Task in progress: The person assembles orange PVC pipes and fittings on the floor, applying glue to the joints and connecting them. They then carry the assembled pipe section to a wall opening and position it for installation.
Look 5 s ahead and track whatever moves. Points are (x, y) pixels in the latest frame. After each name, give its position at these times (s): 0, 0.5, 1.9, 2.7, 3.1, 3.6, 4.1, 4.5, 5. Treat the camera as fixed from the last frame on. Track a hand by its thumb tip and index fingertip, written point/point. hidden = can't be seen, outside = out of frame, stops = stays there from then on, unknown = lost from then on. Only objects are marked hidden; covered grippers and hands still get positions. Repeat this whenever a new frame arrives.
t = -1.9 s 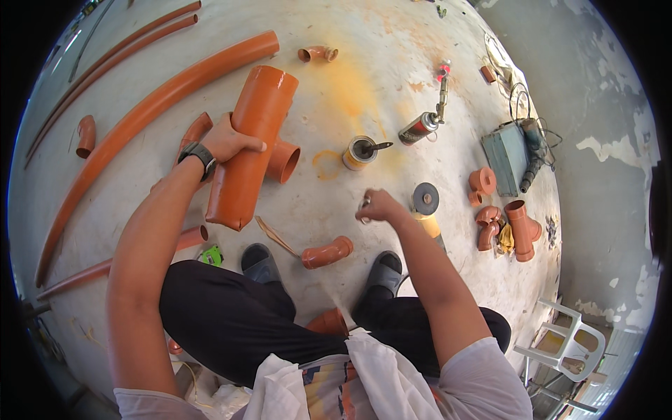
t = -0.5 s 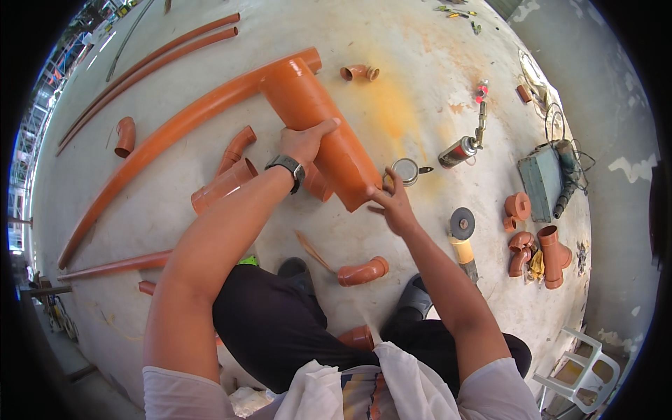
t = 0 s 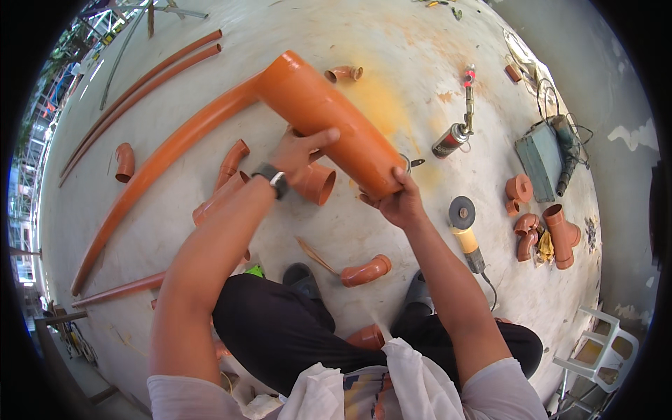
wide orange pipe with folded end: (332, 124) (388, 205) (376, 210) (369, 209) (373, 207) (367, 149) (299, 115) (272, 102) (267, 94)
large orange elbow fitting: (311, 182) (299, 155) (295, 155) (295, 155) (295, 156) (272, 176) (235, 174) (231, 172) (234, 168)
orange Y fitting with curved branch: (220, 196) (220, 196) (220, 196) (220, 196) (220, 196) (227, 201) (230, 210) stops
left hand: (328, 137)/(322, 123) (297, 160)/(267, 157) (310, 160)/(279, 165) (309, 161)/(275, 164) (305, 166)/(269, 160) (232, 213)/(211, 180) (247, 227)/(214, 190) stops
right hand: (402, 166)/(375, 164) (449, 224)/(428, 219) (421, 216)/(416, 221) (414, 207)/(411, 218) (417, 207)/(413, 216) (398, 140)/(416, 106) (330, 111)/(316, 51) (271, 88)/(266, 43) (261, 73)/(255, 32)

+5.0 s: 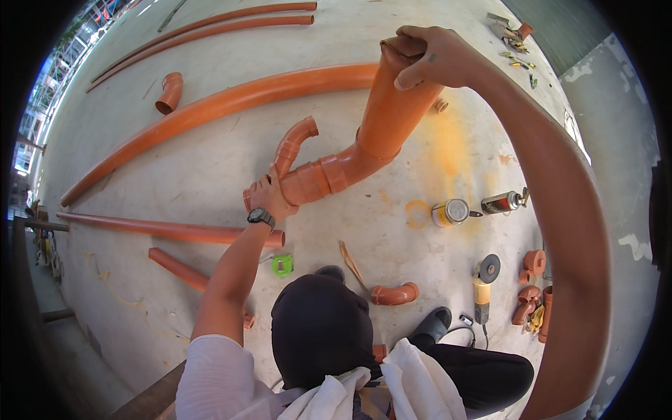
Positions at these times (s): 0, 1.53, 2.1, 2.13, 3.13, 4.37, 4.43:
wide orange pipe with folded end: (398, 103) (393, 102) (401, 129) (403, 131) (392, 109) (419, 71) (419, 70)
large orange elbow fitting: (354, 165) (357, 163) (354, 175) (354, 175) (353, 169) (376, 144) (377, 142)
orange Y fitting with curved branch: (284, 191) (290, 192) (292, 195) (291, 195) (290, 193) (329, 205) (341, 208)
left hand: (294, 210)/(269, 163) (300, 203)/(272, 150) (304, 204)/(272, 152) (304, 203)/(272, 152) (305, 200)/(273, 148) (322, 179)/(315, 174) (332, 185)/(322, 179)
right hand: (410, 83)/(407, 36) (393, 77)/(398, 37) (425, 123)/(424, 59) (426, 128)/(426, 63) (395, 80)/(403, 42) (439, 50)/(424, 3) (437, 47)/(420, 2)

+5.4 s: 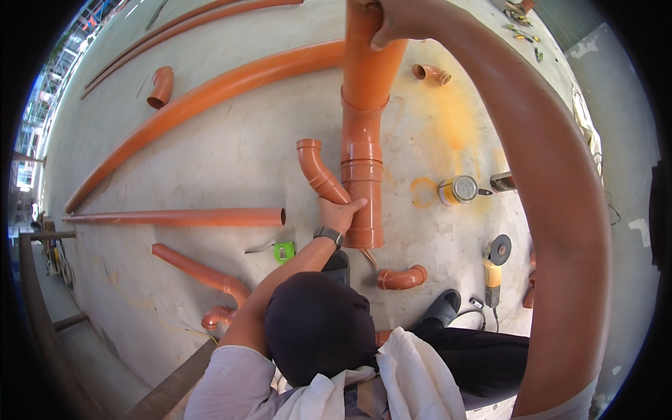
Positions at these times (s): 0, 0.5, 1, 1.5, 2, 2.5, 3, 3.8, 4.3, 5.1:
wide orange pipe with folded end: (370, 58) (365, 56) (368, 58) (367, 57) (370, 56) (438, 37) (584, 110) (356, 142) (161, 217) (368, 122)
large orange elbow fitting: (361, 134) (361, 134) (361, 133) (360, 131) (368, 126) (422, 96) outside (197, 228) (181, 328) (232, 217)
orange Y fitting with curved branch: (362, 207) (362, 206) (363, 206) (362, 205) (360, 205) (322, 203) hidden (153, 378) (199, 410) (180, 370)
green tape measure: (284, 251) (284, 251) (284, 251) (284, 251) (284, 251) (284, 251) (284, 251) (284, 251) (293, 265) (338, 410)
left hand: (362, 200)/(333, 192) (363, 199)/(335, 194) (365, 198)/(330, 194) (365, 198)/(329, 194) (357, 198)/(337, 193) (311, 179)/(297, 177) (146, 73)/(131, 55) (130, 342)/(114, 314) (174, 395)/(166, 391) (152, 338)/(136, 307)
right hand: (379, 38)/outside (366, 36)/outside (374, 35)/outside (370, 35)/outside (363, 31)/(355, 1) (457, 18)/outside unknown

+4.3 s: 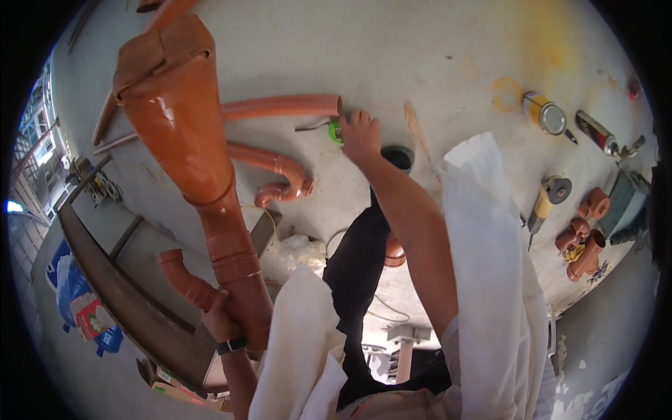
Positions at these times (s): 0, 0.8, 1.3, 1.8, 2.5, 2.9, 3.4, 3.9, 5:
wide orange pipe with folded end: (178, 115) outside (644, 230) (574, 368) (491, 382) (451, 376) (376, 375) (331, 384) (359, 411)
large orange elbow fitting: (222, 220) (237, 161) hidden outside (504, 392) (480, 387) (411, 384) (361, 390) (377, 417)
orange Y fitting with curved branch: (246, 299) (224, 304) hidden hidden (513, 411) (493, 397) (434, 394) (379, 397) outside
green tape measure: (337, 130) (366, 297) (379, 388) (360, 392) (362, 393) (369, 386) (355, 384) (326, 376) (329, 374)
left hand: (223, 293)/(216, 288) (193, 297)/(169, 263) unknown
right hand: (345, 145)/(346, 119) (498, 358)/(518, 340) (356, 398)/(384, 381) (348, 405)/(364, 387) (353, 404)/(368, 392) (368, 398)/(371, 385) (356, 395)/(358, 383) (327, 384)/(332, 376) (328, 378)/(332, 374)

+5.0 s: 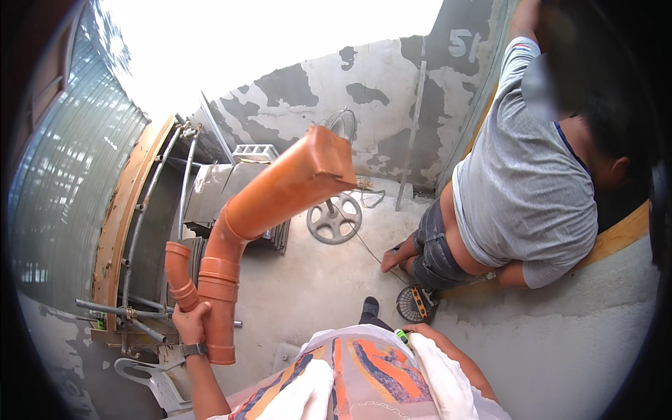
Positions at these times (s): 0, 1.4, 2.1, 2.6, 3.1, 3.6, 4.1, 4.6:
wide orange pipe with folded end: (289, 184) (254, 63) (261, 135) (263, 62) outside (460, 167) (494, 233) (524, 254)
large orange elbow fitting: (226, 241) (228, 112) (219, 156) (237, 107) (288, 37) (434, 81) (486, 177) (518, 210)
orange Y fitting with curved branch: (217, 317) (224, 166) (204, 193) (221, 151) (248, 89) (369, 61) (453, 149) (495, 183)
green tape measure: (402, 336) hidden (347, 339) stops
left hand: (205, 303)/(194, 295) (213, 157)/(205, 155) (200, 185)/(193, 180) (215, 137)/(214, 136) (238, 67)/(244, 71) (378, 56)/(380, 45) (449, 151)/(452, 142) (484, 193)/(483, 186)
right hand: (404, 344)/(398, 330) (379, 292)/(387, 283) (348, 269)/(350, 277) (343, 284)/(345, 296) (369, 299)/(372, 307) (445, 258)/(466, 263) (483, 257)/(507, 271) (529, 251)/(551, 276)

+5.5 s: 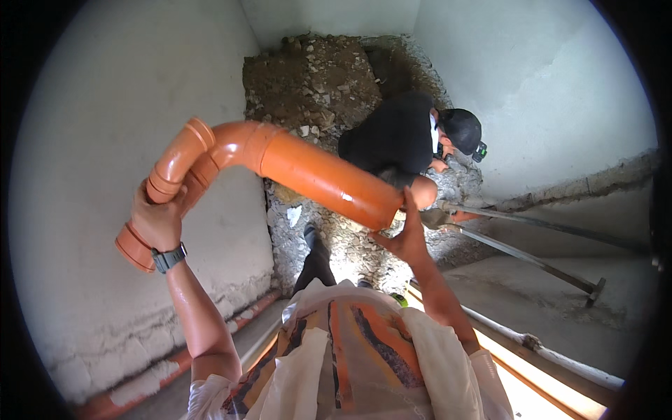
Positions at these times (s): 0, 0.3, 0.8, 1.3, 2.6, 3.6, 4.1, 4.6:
wide orange pipe with folded end: (331, 181) (333, 88) (367, 12) outside outside (425, 80) (419, 101) (413, 114)
large orange elbow fitting: (236, 143) (236, 73) (279, 3) outside outside (426, 73) (419, 93) (407, 105)
orange Y fitting with curved branch: (173, 208) (176, 128) (224, 34) outside outside (422, 64) (415, 82) (406, 94)
left hand: (180, 188)/(153, 178) (189, 110)/(166, 106) (232, 33)/(216, 33) (249, 12)/(234, 12) outside unknown
right hand: (373, 236)/(406, 188) (391, 146)/(420, 87) (433, 72)/outside (417, 4)/outside outside (421, 80)/(434, 78) (411, 101)/(425, 98) (410, 113)/(424, 113)

